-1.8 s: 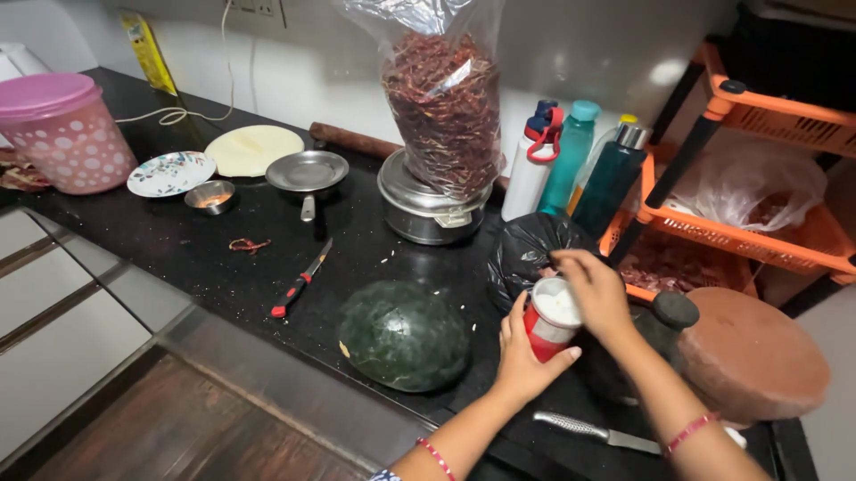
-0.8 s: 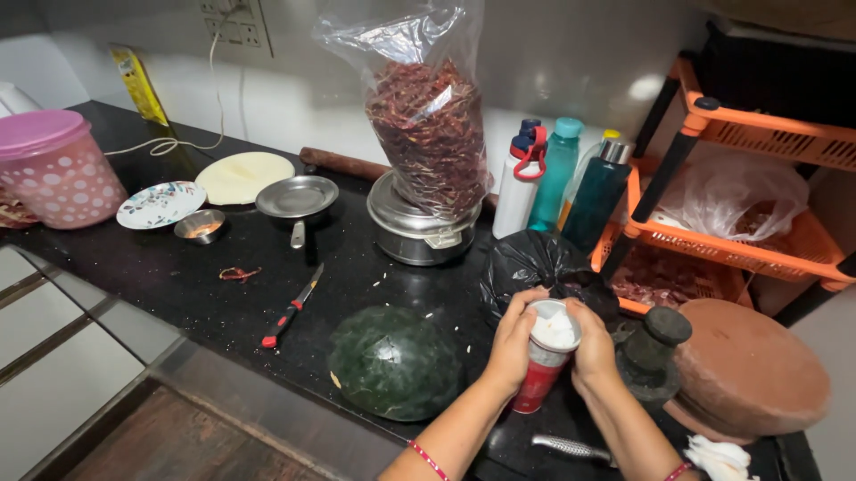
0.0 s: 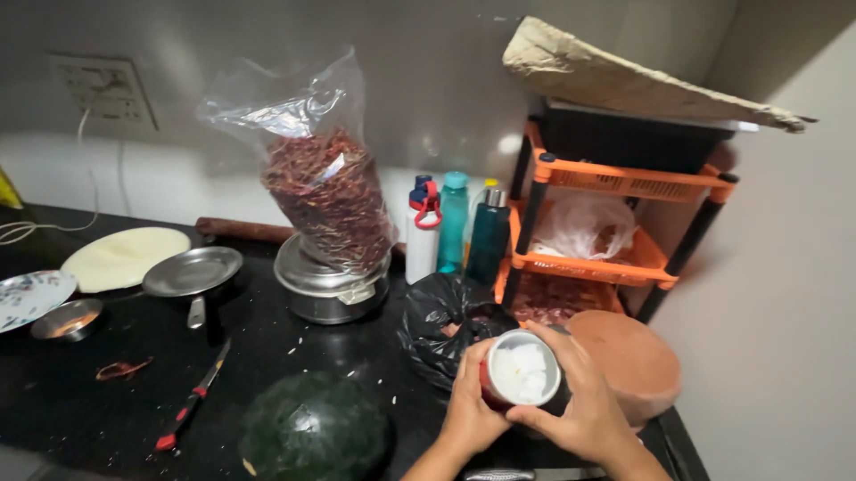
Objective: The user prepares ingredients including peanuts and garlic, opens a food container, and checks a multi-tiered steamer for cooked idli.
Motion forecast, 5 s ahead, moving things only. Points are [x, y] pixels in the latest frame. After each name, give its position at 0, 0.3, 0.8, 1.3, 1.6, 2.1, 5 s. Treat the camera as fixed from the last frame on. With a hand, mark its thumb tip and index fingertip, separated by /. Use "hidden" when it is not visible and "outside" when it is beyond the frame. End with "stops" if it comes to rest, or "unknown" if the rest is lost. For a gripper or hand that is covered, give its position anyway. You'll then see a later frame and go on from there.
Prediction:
red cylindrical can: [512, 375] [512, 376] [607, 393] [773, 366] outside [684, 220] hidden
clear plastic can lid: [523, 367] [531, 362] [694, 354] hidden hidden hidden hidden
left hand: [531, 407]/[497, 342] [535, 403]/[505, 343] [606, 431]/[588, 355] unknown
right hand: [510, 417]/[533, 325] [509, 382]/[518, 321] [741, 324]/[672, 302] outside outside [737, 197]/[737, 202] unknown

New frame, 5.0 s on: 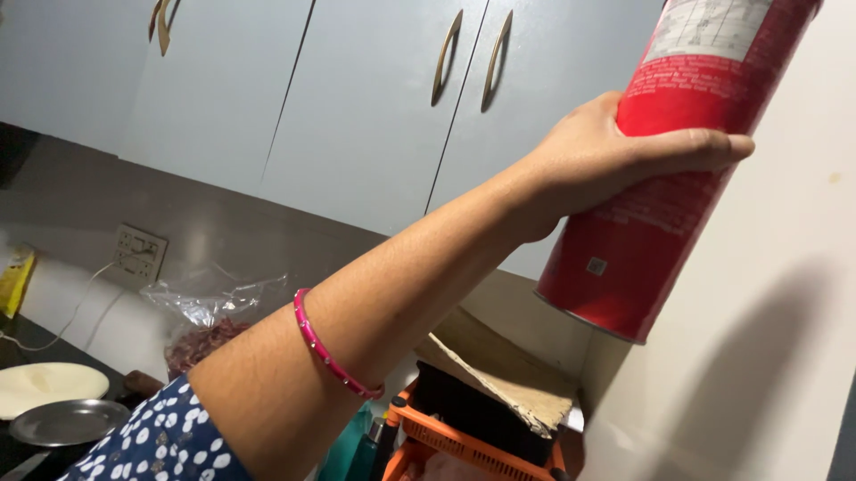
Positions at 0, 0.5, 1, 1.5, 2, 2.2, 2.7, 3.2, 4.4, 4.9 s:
red cylindrical can: [675, 160] [673, 171] [633, 242] [498, 478] outside outside outside outside outside hidden
clear plastic can lid: hidden hidden hidden hidden [466, 444] outside outside outside outside hidden
left hand: [731, 156]/[711, 153] [732, 161]/[707, 151] [675, 247]/[660, 222] outside/[543, 413] outside outside outside outside outside outside

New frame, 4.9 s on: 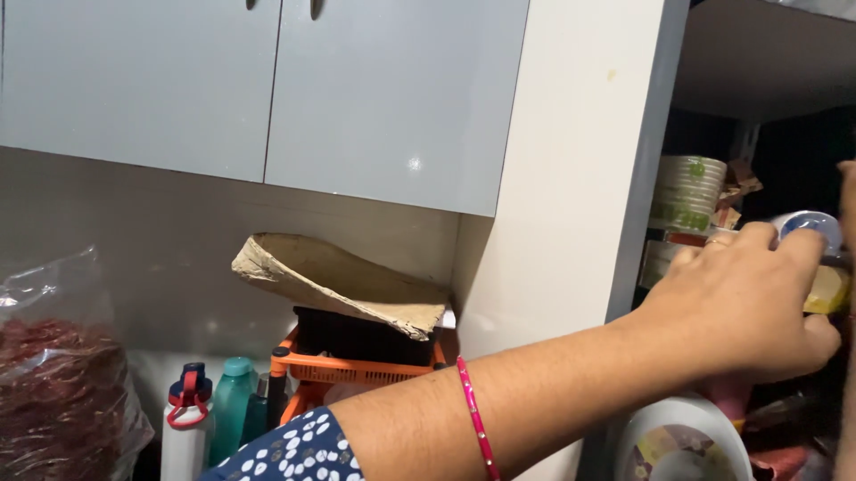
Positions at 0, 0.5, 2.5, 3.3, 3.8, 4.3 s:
left hand: [822, 330]/[801, 255] [841, 331]/[803, 260] outside outside outside outside/[81, 457]

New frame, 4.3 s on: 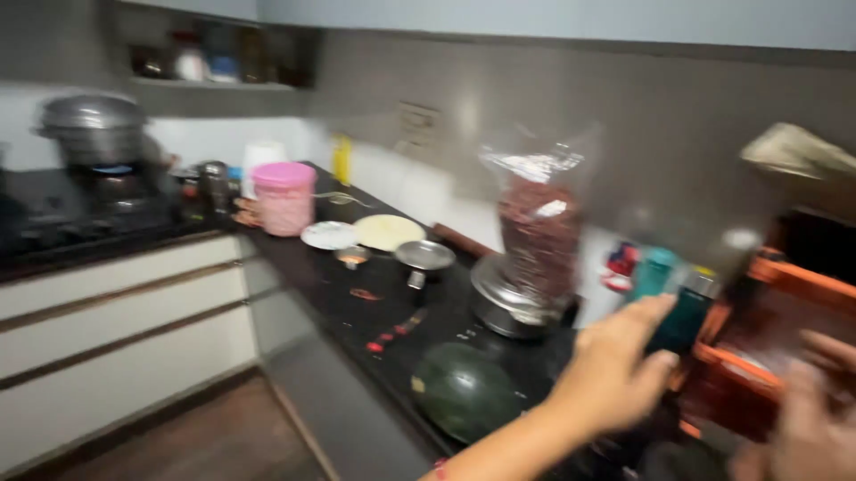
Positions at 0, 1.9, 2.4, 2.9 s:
left hand: [666, 361]/[662, 304] outside outside outside

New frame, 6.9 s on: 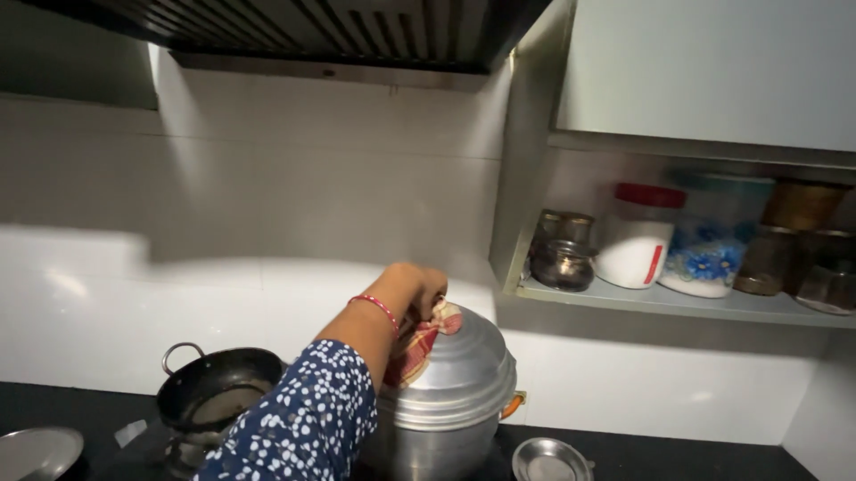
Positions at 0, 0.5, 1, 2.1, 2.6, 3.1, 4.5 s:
domed aluminium steamer lid: [448, 363] [393, 380] outside outside outside outside outside
red and cream checked cloth: [420, 345] [358, 378] outside outside outside outside outside
left hand: [420, 324]/[429, 310] [369, 321]/[382, 302] [223, 415]/[235, 383] outside outside outside outside

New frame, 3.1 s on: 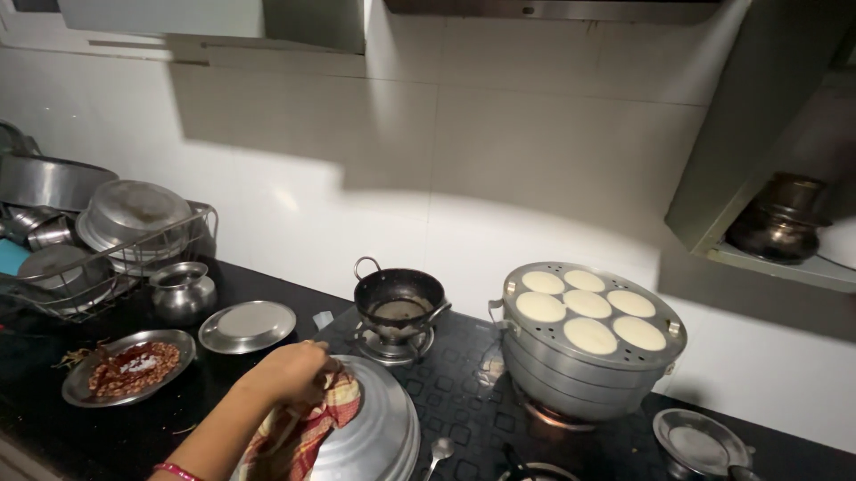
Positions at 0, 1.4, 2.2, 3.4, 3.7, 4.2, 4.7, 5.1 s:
domed aluminium steamer lid: [354, 428] [357, 421] [354, 408] [354, 417] [360, 410] stops
red and cream checked cloth: [310, 422] [321, 422] [324, 409] [318, 413] [335, 395] stops
left hand: [312, 399]/[334, 374] [307, 414]/[335, 385] [306, 410]/[342, 381] [346, 390]/[347, 359] [417, 306]/[416, 278] [451, 281]/[446, 267] [395, 284]/[392, 282] [364, 335]/[363, 319]

